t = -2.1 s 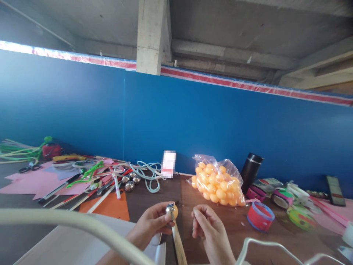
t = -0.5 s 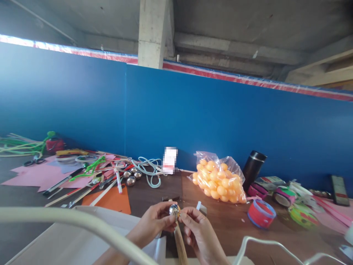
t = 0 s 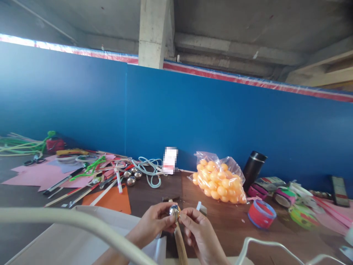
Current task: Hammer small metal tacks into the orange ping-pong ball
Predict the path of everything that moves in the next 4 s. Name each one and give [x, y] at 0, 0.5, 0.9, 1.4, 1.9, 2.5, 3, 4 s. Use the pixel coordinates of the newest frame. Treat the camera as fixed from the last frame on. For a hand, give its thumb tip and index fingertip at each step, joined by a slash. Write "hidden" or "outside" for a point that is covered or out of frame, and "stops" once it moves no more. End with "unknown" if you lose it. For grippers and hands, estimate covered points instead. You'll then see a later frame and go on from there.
orange ping-pong ball studded with silver tacks: [175, 212] [175, 212] [175, 214] [175, 214] [175, 214] [175, 214] [175, 216] [158, 192]
small hammer with wooden handle: [179, 238] [179, 238] [179, 238] [179, 238] [179, 238] [179, 238] [179, 238] [178, 223]
left hand: [176, 216]/[179, 206] [177, 217]/[179, 207] [177, 218]/[180, 208] [178, 219]/[181, 211] [178, 218]/[181, 211] [177, 219]/[181, 213] [178, 221]/[181, 213] [161, 193]/[160, 187]
right hand: [183, 214]/[183, 219] [182, 213]/[182, 220] [183, 213]/[183, 221] [183, 215]/[183, 221] [182, 215]/[183, 222] [181, 215]/[183, 221] [180, 217]/[182, 223] [184, 241]/[183, 237]

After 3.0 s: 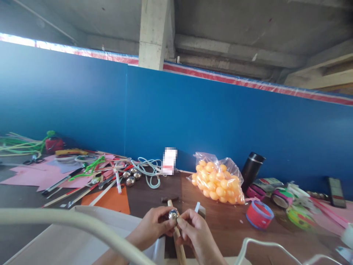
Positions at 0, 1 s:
orange ping-pong ball studded with silver tacks: [174, 216] [157, 192]
small hammer with wooden handle: [178, 241] [177, 224]
left hand: [177, 221]/[180, 213] [160, 193]/[159, 187]
right hand: [179, 217]/[181, 223] [183, 241]/[181, 238]

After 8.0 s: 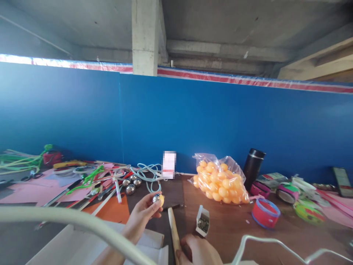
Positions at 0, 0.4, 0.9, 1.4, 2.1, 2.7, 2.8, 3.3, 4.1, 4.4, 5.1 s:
orange ping-pong ball studded with silver tacks: [158, 200] [160, 203] [161, 205] [162, 206] [162, 206] [162, 205] [162, 206] [162, 206] [170, 213] [172, 214] [173, 216]
small metal tack: hidden hidden hidden hidden hidden [202, 211] [201, 210] [204, 207] [194, 213] [191, 216] [178, 221]
left hand: [159, 201]/[161, 194] [163, 204]/[163, 197] [164, 206]/[165, 199] [165, 205]/[165, 200] [165, 207]/[166, 200] [165, 207]/[166, 200] [165, 207]/[166, 200] [165, 207]/[166, 200] [170, 211]/[172, 203] [173, 218]/[174, 204] [170, 212]/[175, 211]

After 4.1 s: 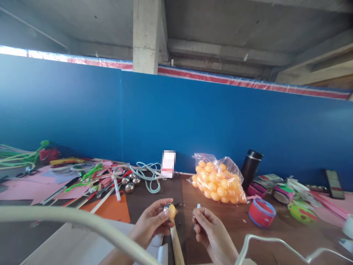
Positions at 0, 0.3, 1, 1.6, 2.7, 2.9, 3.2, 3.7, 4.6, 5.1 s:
orange ping-pong ball studded with silver tacks: [170, 211] [172, 213] [173, 214] [173, 216] [173, 222] stops
small metal tack: [194, 212] [191, 214] [178, 220] [177, 220] [177, 222] stops
left hand: [170, 210]/[172, 201] [174, 216]/[174, 203] [170, 210]/[175, 210] [172, 212]/[175, 216] [173, 211]/[176, 223] [173, 211]/[176, 224] [173, 212]/[176, 224] [173, 211]/[176, 226] stops
right hand: [195, 209]/[196, 218] [192, 211]/[192, 221] [181, 219]/[181, 222] [180, 221]/[179, 223] [181, 221]/[181, 227] stops

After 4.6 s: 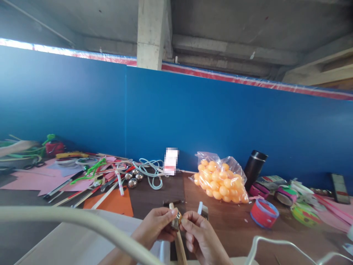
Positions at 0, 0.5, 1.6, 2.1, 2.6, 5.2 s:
orange ping-pong ball studded with silver tacks: [176, 220] [176, 220] [176, 222] [176, 222] [177, 218] [158, 191]
left hand: [177, 208]/[180, 222] [177, 207]/[180, 224] [177, 207]/[180, 226] [180, 211]/[181, 225] [177, 208]/[180, 219] [154, 191]/[157, 191]

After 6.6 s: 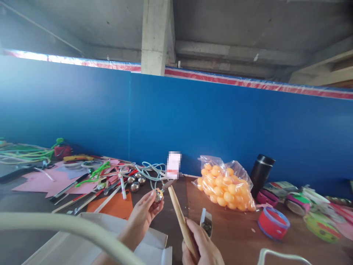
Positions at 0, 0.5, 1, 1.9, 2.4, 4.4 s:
small hammer with wooden handle: [181, 219] [177, 224] [181, 220] [183, 218] [177, 224] [181, 233]
right hand: [190, 247]/[185, 221] [190, 249]/[183, 222] [191, 246]/[186, 221] [192, 244]/[189, 219] [189, 250]/[183, 223] [189, 254]/[182, 241]

